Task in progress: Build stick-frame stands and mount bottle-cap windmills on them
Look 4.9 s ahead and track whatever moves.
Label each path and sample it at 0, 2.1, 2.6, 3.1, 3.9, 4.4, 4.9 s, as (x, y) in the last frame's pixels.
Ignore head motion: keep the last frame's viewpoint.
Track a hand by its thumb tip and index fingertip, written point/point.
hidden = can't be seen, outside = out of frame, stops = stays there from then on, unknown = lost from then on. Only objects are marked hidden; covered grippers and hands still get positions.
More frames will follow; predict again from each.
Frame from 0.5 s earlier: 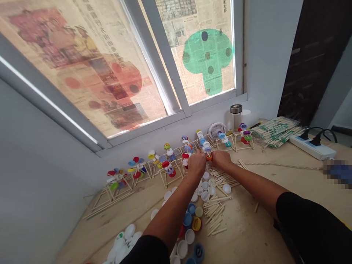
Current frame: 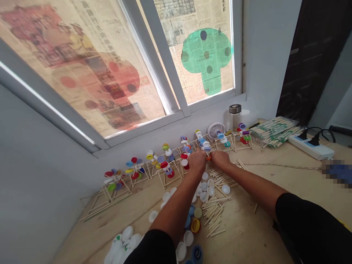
right hand: (210, 161)/(212, 157) (212, 155)/(214, 152) (204, 146)/(206, 145) (201, 150)/(205, 148) (202, 152)/(204, 150) unknown

